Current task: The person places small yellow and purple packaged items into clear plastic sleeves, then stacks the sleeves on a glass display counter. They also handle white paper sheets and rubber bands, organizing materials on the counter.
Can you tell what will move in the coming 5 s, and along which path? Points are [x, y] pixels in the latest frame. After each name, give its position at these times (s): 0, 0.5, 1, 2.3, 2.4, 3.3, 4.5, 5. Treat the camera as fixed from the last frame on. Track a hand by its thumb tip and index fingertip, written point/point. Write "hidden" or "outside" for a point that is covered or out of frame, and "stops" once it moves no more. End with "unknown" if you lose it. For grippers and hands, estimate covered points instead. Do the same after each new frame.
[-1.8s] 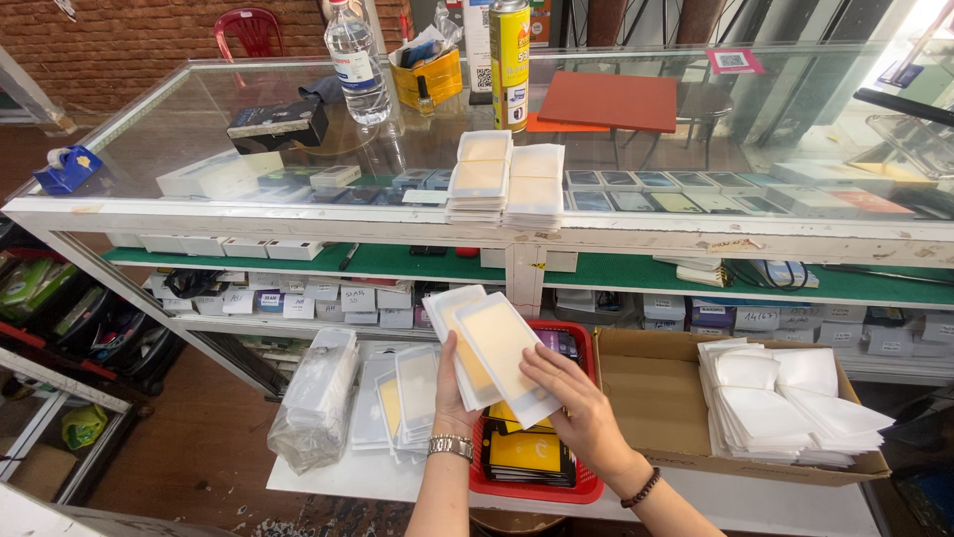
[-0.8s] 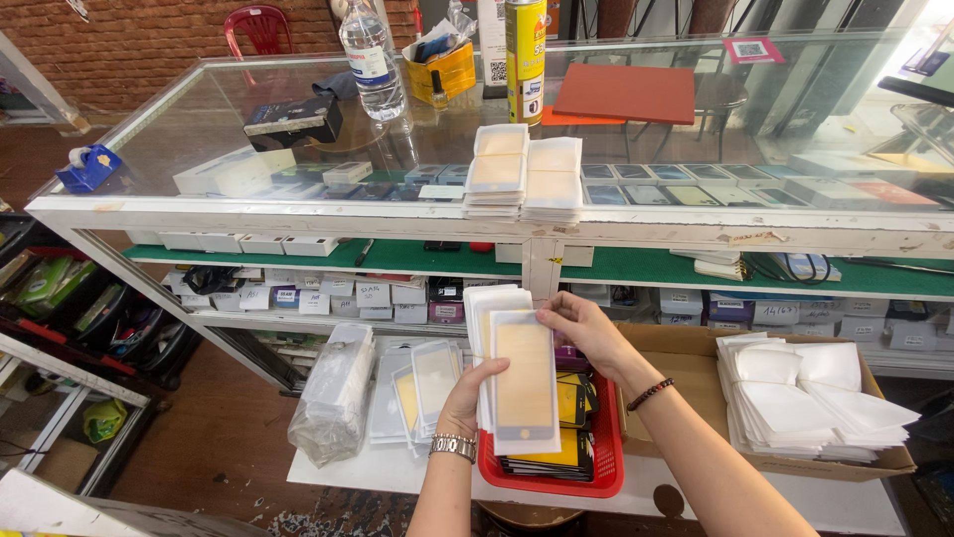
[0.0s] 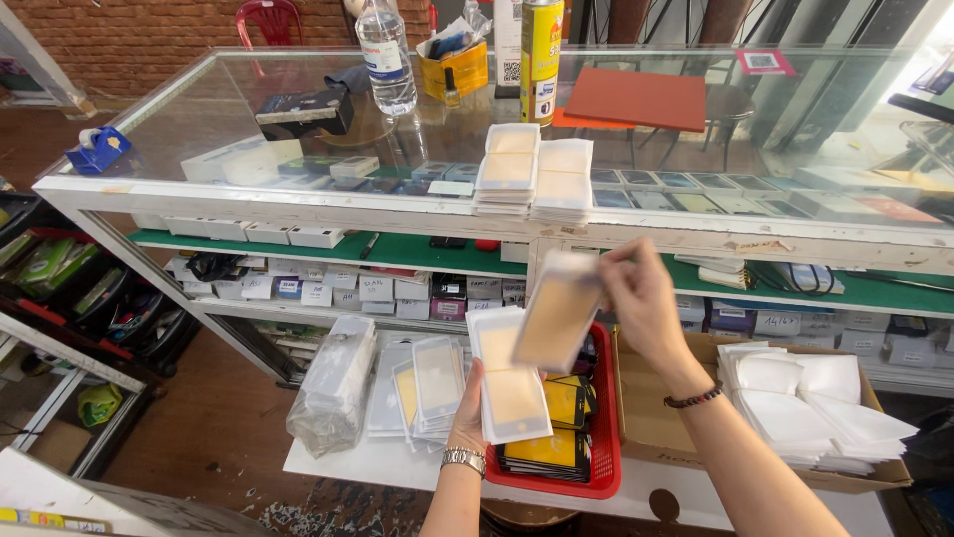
stack of sleeved screen protectors: [508, 376] [532, 397] [529, 404] [532, 397] [532, 380] [543, 356] [563, 164] [567, 166]
single sleeved screen protector: [558, 313] [544, 407] [539, 415] hidden hidden hidden hidden hidden
left hand: [474, 345]/[530, 340] [538, 392]/[556, 382] [538, 395]/[554, 384] [543, 390]/[551, 378] [544, 377]/[531, 358] [555, 354]/[539, 332] [474, 190]/[471, 156] [396, 318]/[394, 320]
right hand: [602, 265]/[605, 266] [556, 328]/[542, 333] [542, 404]/[536, 379] [552, 382]/[549, 364] [545, 375]/[537, 357] [562, 340]/[569, 322] [541, 147]/[576, 121] [417, 350]/[420, 336]

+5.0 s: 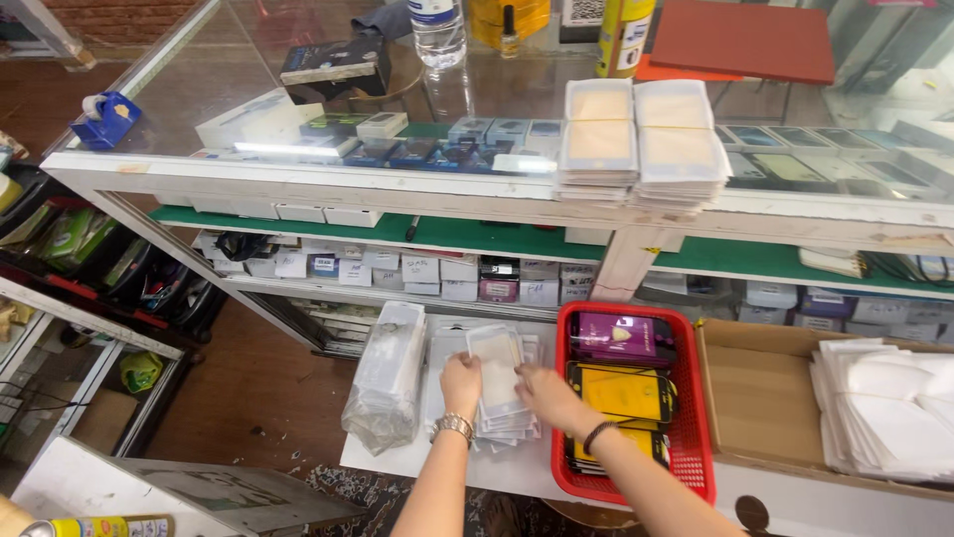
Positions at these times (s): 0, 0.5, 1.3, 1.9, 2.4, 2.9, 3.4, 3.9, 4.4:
stack of sleeved screen protectors: [496, 370] [450, 359] [452, 368] [438, 381] [436, 374] [442, 375] [443, 361] [428, 382] [430, 381]
left hand: [479, 339]/[473, 339] [438, 331]/[438, 323] [422, 349]/[454, 358] [389, 343]/[415, 357] [392, 343]/[411, 349] [396, 346]/[416, 352] [391, 345]/[429, 368] [385, 356]/[404, 360] [387, 365]/[402, 362]
right hand: [508, 380]/[507, 360] [464, 400]/[490, 356] [440, 414]/[441, 372] [444, 403]/[455, 369] [445, 407]/[463, 370] [451, 401]/[465, 378] [392, 392]/[403, 366] [453, 394]/[461, 355] [432, 410]/[454, 375]

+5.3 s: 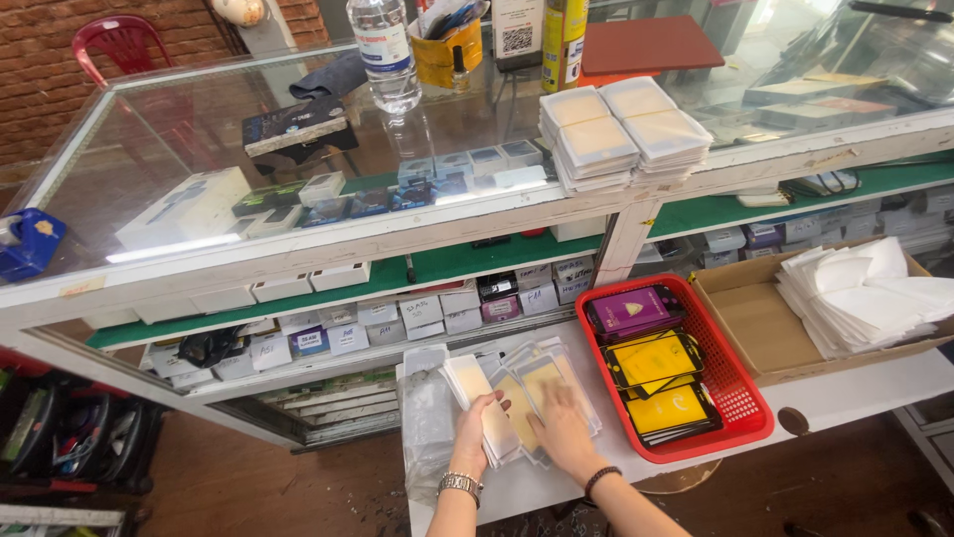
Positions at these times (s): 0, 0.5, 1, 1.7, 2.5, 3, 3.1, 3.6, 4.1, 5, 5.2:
left hand: [495, 385]/[509, 384] [485, 387]/[497, 388] [477, 393]/[489, 395] [475, 384]/[502, 382] [471, 400]/[489, 383] [492, 397]/[502, 383] [485, 402]/[497, 384] [478, 390]/[492, 387] [486, 397]/[495, 383] [482, 386]/[495, 378] [473, 386]/[490, 377]
right hand: [521, 422]/[536, 380] [502, 422]/[495, 394] [520, 438]/[525, 392] [543, 389]/[546, 375] [556, 437]/[571, 384] [519, 396]/[528, 372] [529, 416]/[551, 375] [555, 379]/[563, 366] [549, 434]/[575, 381] [552, 371]/[553, 365] [534, 381]/[541, 356]

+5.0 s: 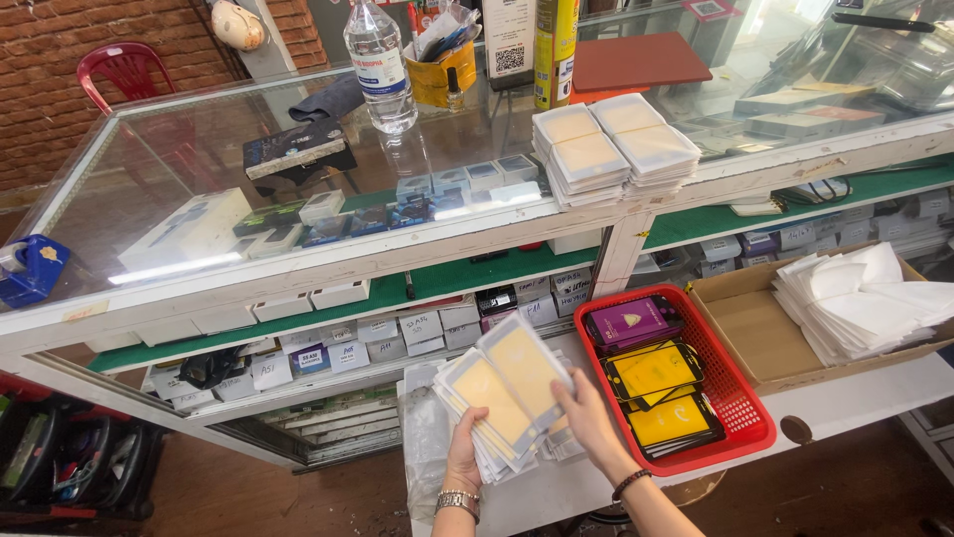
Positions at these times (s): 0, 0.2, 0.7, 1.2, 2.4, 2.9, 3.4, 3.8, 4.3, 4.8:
stack of sleeved screen protectors: [486, 407] [487, 415] [481, 419] [491, 414] [568, 389] [585, 373] [573, 357] [587, 346] [618, 341] [607, 345]
left hand: [483, 401]/[496, 392] [473, 400]/[490, 391] [478, 414]/[488, 407] [494, 407]/[501, 397] [579, 387]/[548, 365] [583, 399]/[551, 337] [586, 378]/[553, 341] [592, 360]/[563, 331] [625, 336]/[602, 328] [621, 363]/[577, 330]
right hand: [552, 383]/[552, 377] [534, 395]/[540, 368] [562, 414]/[573, 385] [532, 398]/[530, 376] [569, 396]/[569, 360] [610, 352]/[610, 324] [586, 367]/[592, 324] [632, 321]/[603, 311] [643, 297]/[630, 286] [627, 353]/[616, 317]

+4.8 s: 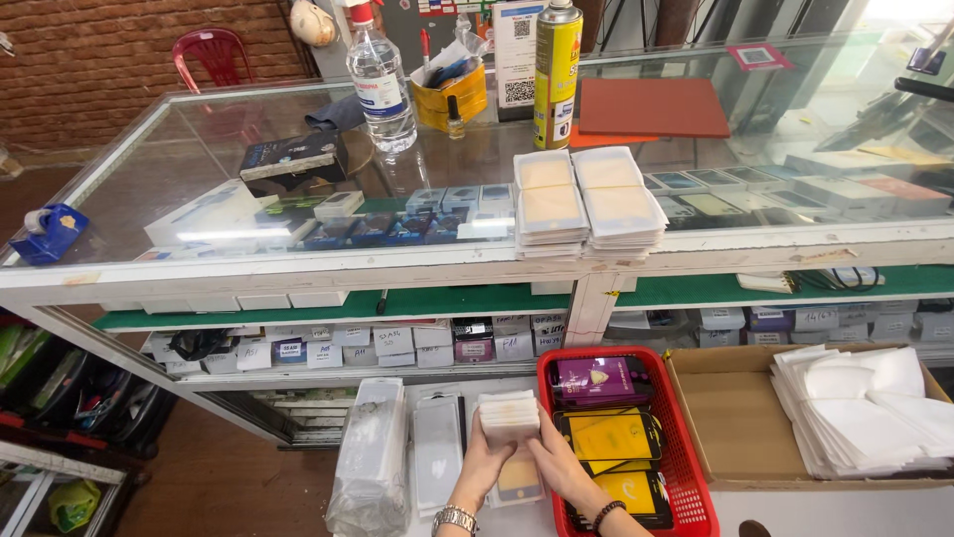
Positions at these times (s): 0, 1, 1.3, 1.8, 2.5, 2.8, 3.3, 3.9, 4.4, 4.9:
stack of sleeved screen protectors: [510, 418] [599, 419] [627, 417] [666, 403] [615, 407] [576, 381] [555, 310] [548, 174] [541, 177] [489, 209]
left hand: [518, 440]/[488, 393] [637, 395]/[632, 394] [669, 379]/[661, 389] [707, 369]/[711, 370] [668, 403]/[654, 388] [612, 364]/[596, 352] [576, 366]/[552, 313] [550, 151]/[527, 153] [533, 167]/[530, 165] [479, 201]/[463, 188]
right hand: [523, 432]/[528, 389] [746, 376]/[750, 370] [720, 381]/[730, 378] [737, 364]/[734, 347] [650, 408]/[621, 381] [651, 370]/[640, 361] [621, 328]/[607, 291] [568, 161]/[589, 126] [551, 177]/[575, 146] [499, 246]/[500, 222]

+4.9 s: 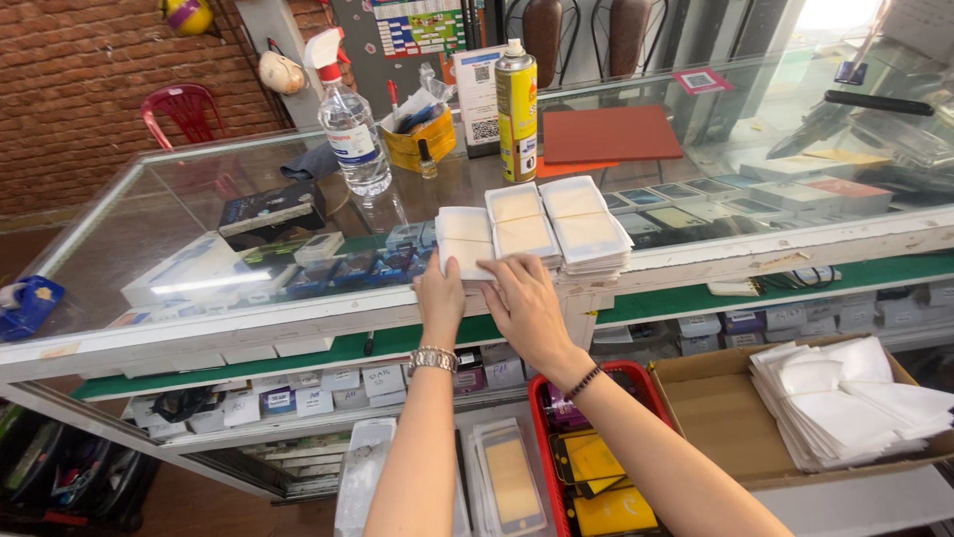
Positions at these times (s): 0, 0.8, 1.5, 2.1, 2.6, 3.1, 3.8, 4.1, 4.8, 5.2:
stack of sleeved screen protectors: [507, 477] [515, 475] [520, 467] [492, 450] [488, 449] [494, 442] [492, 452] [490, 442] [493, 438] [489, 433]
left hand: [457, 240]/[440, 228] [511, 437]/[486, 433] [539, 449]/[506, 449] [469, 428]/[494, 419] [479, 441]/[489, 428] [476, 426]/[491, 424] [467, 428]/[487, 423] [464, 423]/[485, 417] [467, 418]/[483, 413] [457, 411]/[476, 407]
right hand: [479, 283]/[478, 260] [588, 437]/[589, 435] [573, 451]/[570, 447] [493, 441]/[509, 407] [523, 425]/[531, 409] [531, 428]/[531, 417] [538, 413]/[532, 408] stops

